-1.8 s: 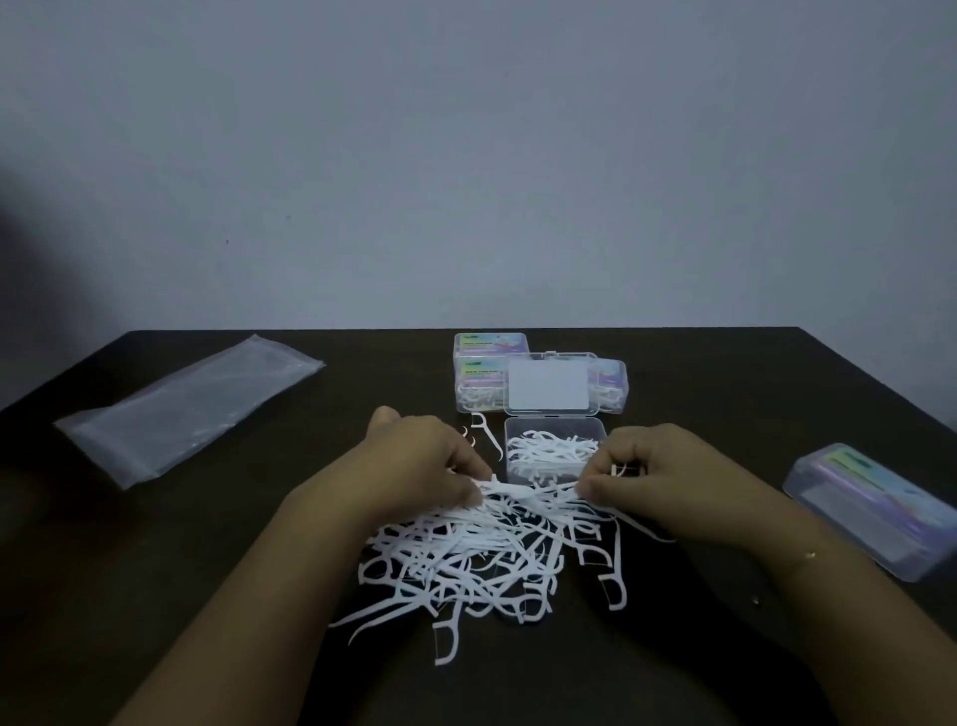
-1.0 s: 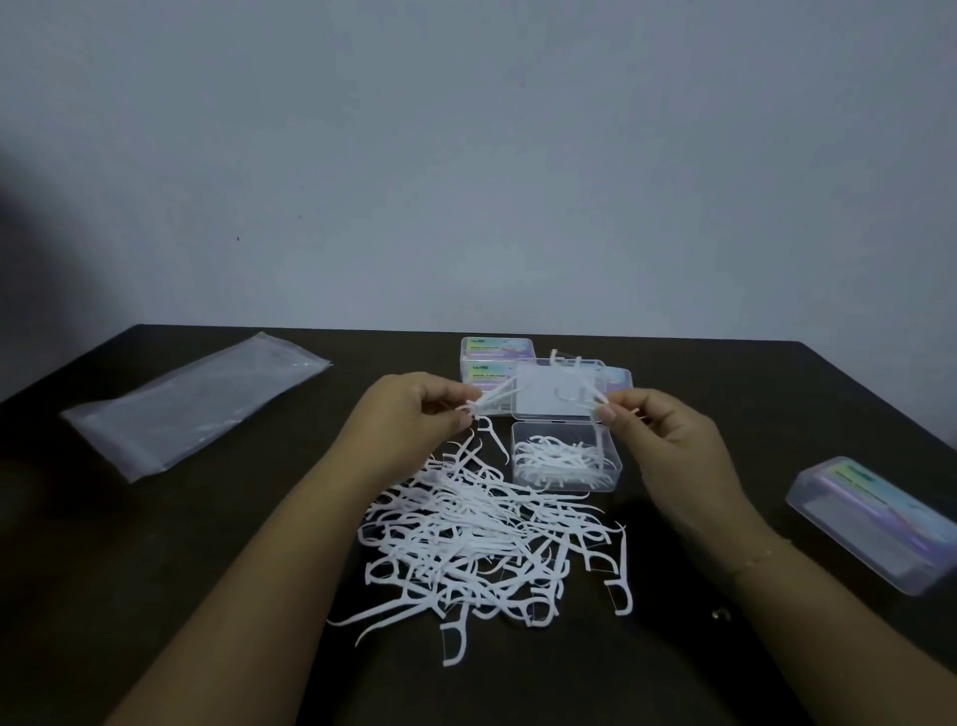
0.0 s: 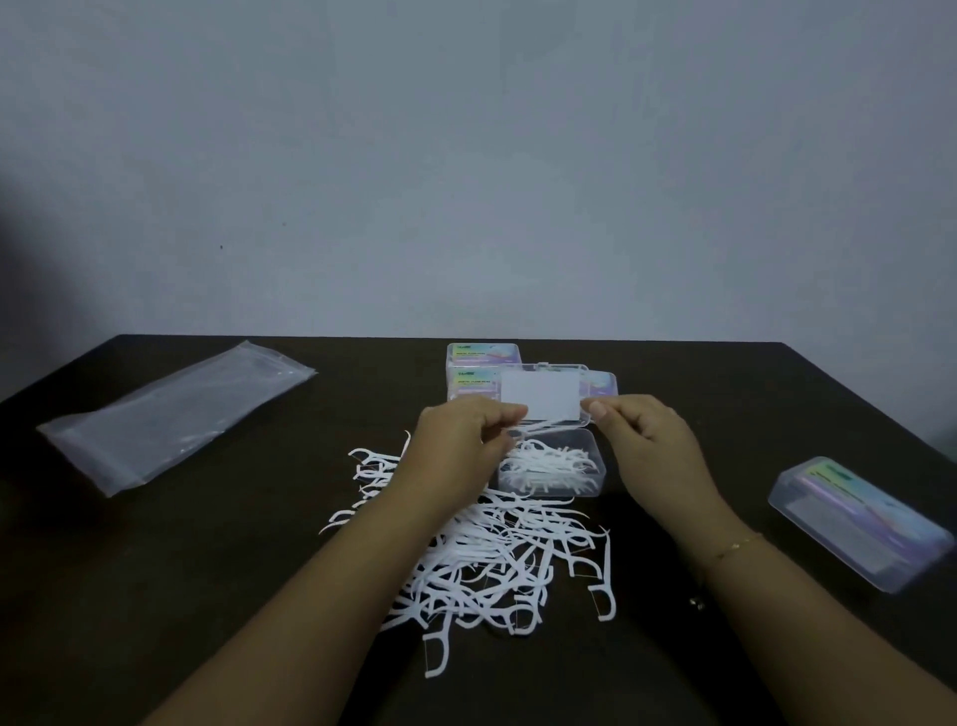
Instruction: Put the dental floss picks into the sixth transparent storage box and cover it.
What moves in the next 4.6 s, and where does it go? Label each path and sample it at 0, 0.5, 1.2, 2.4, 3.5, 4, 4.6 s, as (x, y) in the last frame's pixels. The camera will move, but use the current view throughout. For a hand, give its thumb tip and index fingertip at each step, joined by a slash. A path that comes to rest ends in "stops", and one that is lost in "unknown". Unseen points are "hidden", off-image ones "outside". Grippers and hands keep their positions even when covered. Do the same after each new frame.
small bunch of white floss picks: hidden hidden (465, 492) (504, 414) (522, 445) hidden hidden
left hand: (513, 433)/(521, 396) (464, 476)/(490, 461) (462, 498)/(474, 489) (484, 422)/(491, 401) (519, 448)/(514, 420) (509, 433)/(518, 423) (458, 472)/(467, 443)
right hand: (594, 400)/(578, 401) (532, 499)/(535, 486) (554, 510)/(576, 531) (586, 399)/(583, 428) (607, 420)/(600, 418) (575, 437)/(558, 424) (529, 533)/(532, 479)

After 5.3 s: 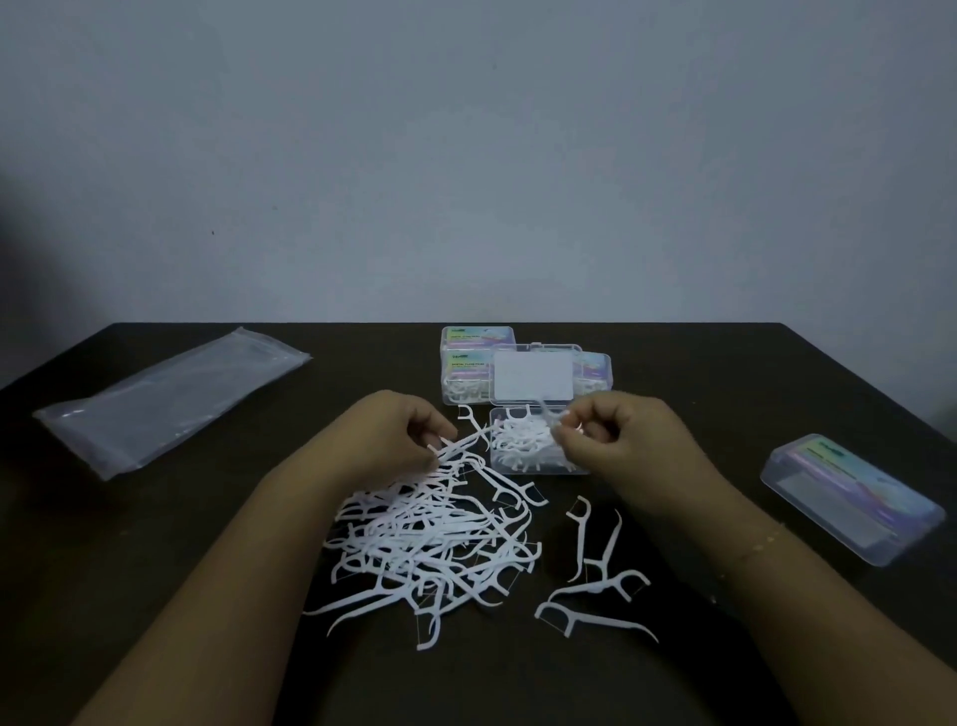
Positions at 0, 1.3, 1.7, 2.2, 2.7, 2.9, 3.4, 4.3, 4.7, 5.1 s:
small bunch of white floss picks: (601, 566) (601, 566) (601, 566) (601, 566) (597, 533) (596, 528) (606, 531) stops
left hand: (441, 461)/(465, 437) (505, 398)/(523, 381) (502, 412)/(520, 384) (510, 550)/(516, 464) (479, 497)/(493, 478) (482, 484)/(494, 468) (480, 420)/(487, 404) (564, 404)/(569, 378) (495, 427)/(503, 416) (495, 456)/(503, 447)
right hand: (549, 427)/(561, 439) (571, 402)/(561, 407) (572, 411)/(563, 424) (601, 608)/(543, 501) (575, 525)/(572, 519) (577, 507)/(590, 528) (574, 415)/(562, 411) (595, 394)/(590, 377) (572, 467)/(572, 465) (603, 532)/(605, 527)

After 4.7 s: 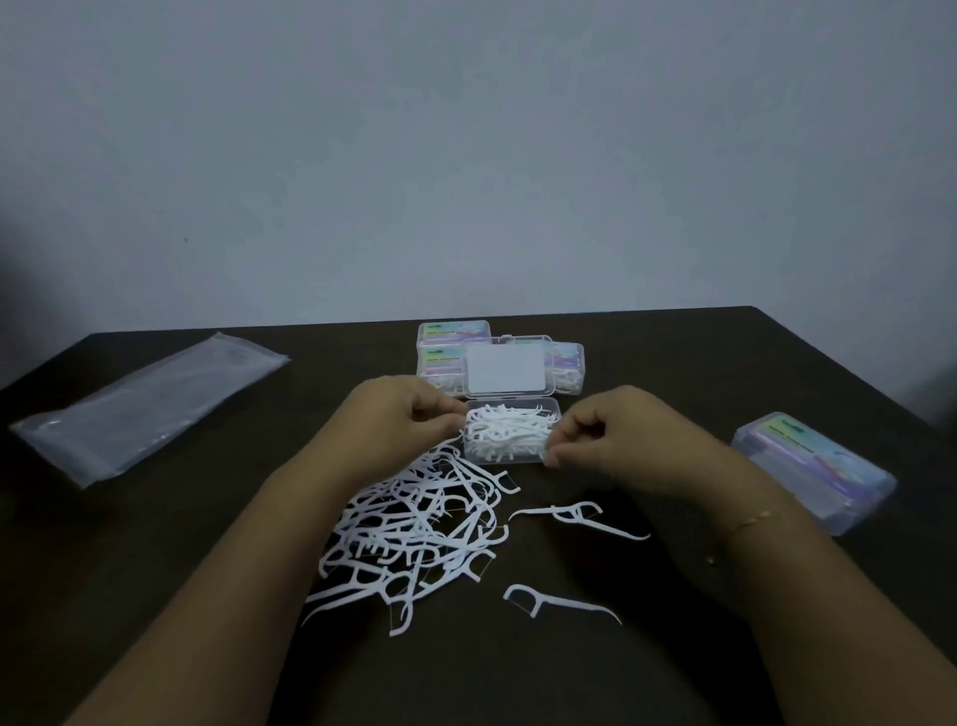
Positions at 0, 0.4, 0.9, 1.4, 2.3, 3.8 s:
small bunch of white floss picks: (577, 515) (583, 515) (578, 480) (508, 392) hidden hidden
left hand: (467, 419)/(476, 408) (468, 447)/(476, 438) (471, 420)/(481, 407) (471, 407)/(478, 374) (489, 407)/(486, 398) (502, 437)/(451, 342)
right hand: (541, 454)/(541, 452) (574, 516)/(576, 511) (555, 472)/(563, 475) (517, 391)/(511, 384) (551, 383)/(566, 355) (530, 423)/(527, 386)

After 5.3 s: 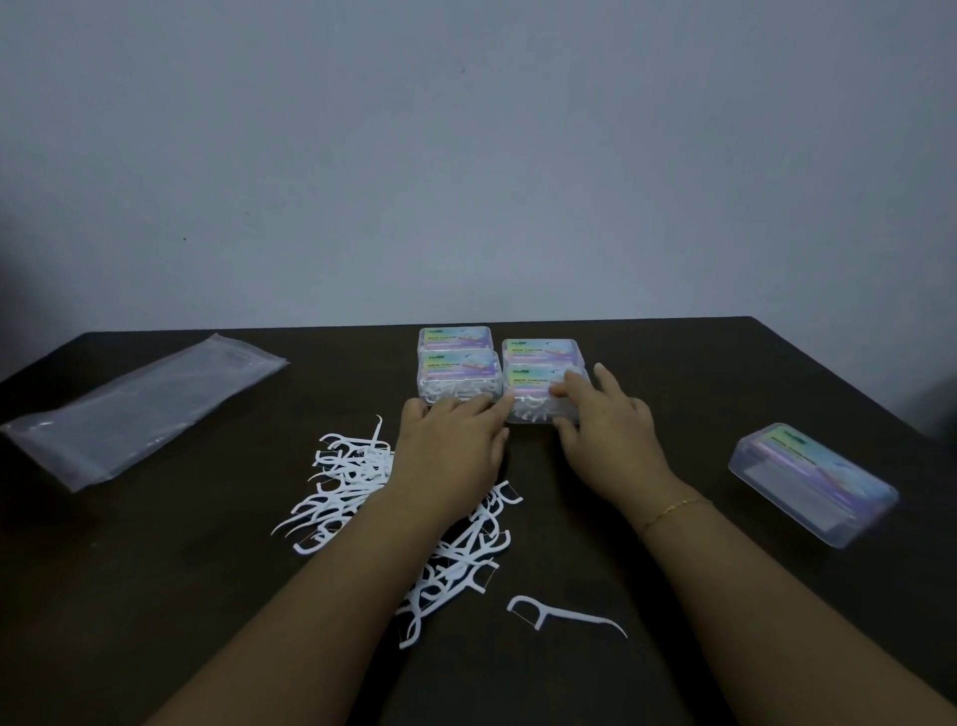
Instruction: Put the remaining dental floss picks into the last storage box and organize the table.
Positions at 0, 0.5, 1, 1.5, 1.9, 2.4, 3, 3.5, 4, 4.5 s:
clear hinged floss box with pastel label: (813, 484) (813, 484) (661, 444) (562, 453) (554, 454) (543, 456) (549, 438) (555, 432) stops
white floss pick: (567, 614) (567, 614) (567, 614) (567, 614) (567, 614) (567, 614) (567, 614) (567, 614) (508, 584) hidden
left hand: (506, 414)/(511, 373) (531, 435)/(540, 397) (510, 452)/(528, 433) (508, 451)/(519, 412) (535, 471)/(481, 363) (538, 483)/(473, 356) (537, 477)/(486, 363) (515, 535)/(474, 415) (446, 566)/(435, 492) (419, 511)/(422, 468)
right hand: (554, 411)/(549, 378) (604, 441)/(650, 366) (606, 447)/(640, 380) (567, 475)/(569, 427) (552, 499)/(548, 466) (541, 418)/(527, 387) (560, 387)/(577, 323) (546, 581)/(539, 525) (496, 563)/(474, 543) (458, 521)/(468, 512)

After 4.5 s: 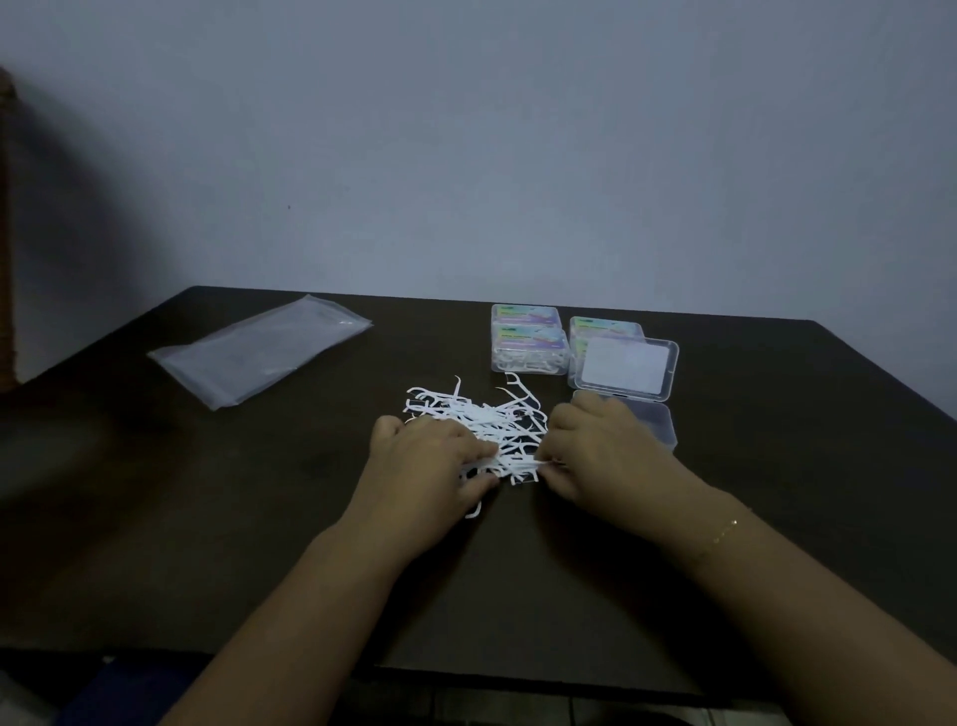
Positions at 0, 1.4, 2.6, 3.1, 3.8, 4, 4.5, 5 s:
small bunch of white floss picks: hidden (473, 452) (647, 342) (624, 431) hidden hidden hidden hidden
small bunch of white floss picks: hidden hidden hidden hidden hidden hidden (548, 464) (570, 460)
left hand: (506, 454)/(506, 420) (474, 467)/(478, 451) (640, 342)/(640, 327) (632, 377)/(635, 369) (551, 434)/(568, 412) (542, 490)/(555, 453) (521, 455)/(539, 438) (511, 445)/(525, 411)
right hand: (536, 468)/(542, 463) (623, 401)/(611, 395) (703, 343)/(683, 343) (713, 339)/(703, 343) (578, 417)/(565, 407) (549, 458)/(540, 418) (545, 451)/(543, 444) (553, 451)/(552, 458)

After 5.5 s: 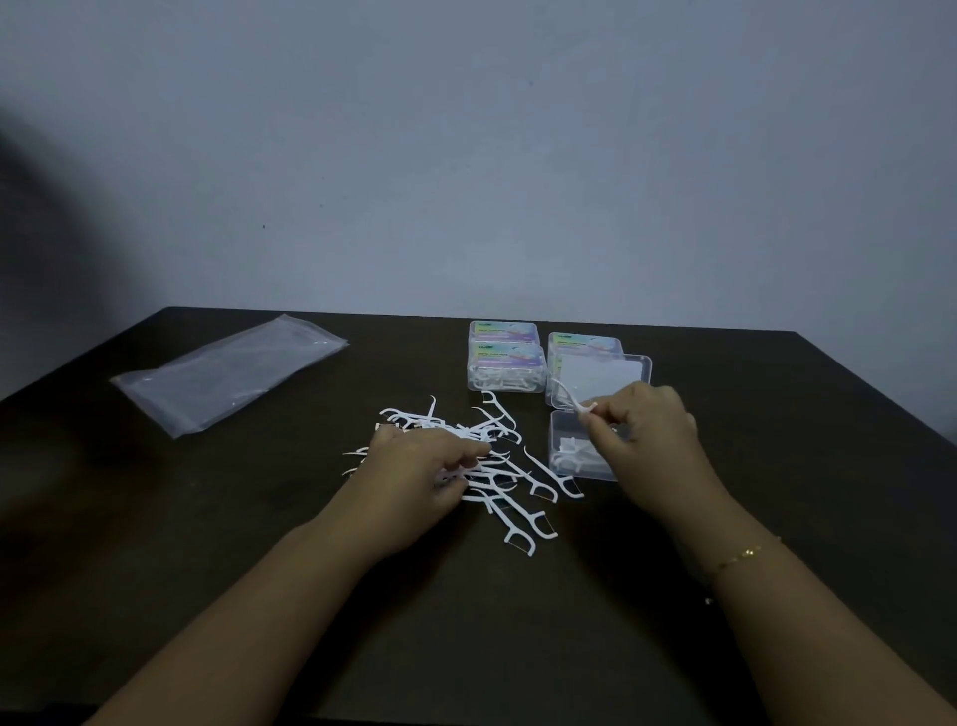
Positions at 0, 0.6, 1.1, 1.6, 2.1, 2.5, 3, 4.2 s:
small bunch of white floss picks: (574, 401) (580, 448) hidden hidden hidden hidden hidden hidden
white floss pick: hidden hidden hidden (527, 546) (551, 546) stops
left hand: (468, 461)/(495, 426) (451, 452)/(451, 418) (451, 482)/(431, 438) (425, 491)/(391, 491) (413, 483)/(401, 489) (409, 458)/(416, 450) (398, 425)/(384, 429) (524, 403)/(532, 405)
right hand: (579, 404)/(569, 408) (598, 413)/(579, 395) (484, 495)/(511, 454) (511, 480)/(508, 474) (542, 438)/(550, 465) (588, 417)/(577, 428) (577, 424)/(578, 416) (575, 409)/(566, 418)

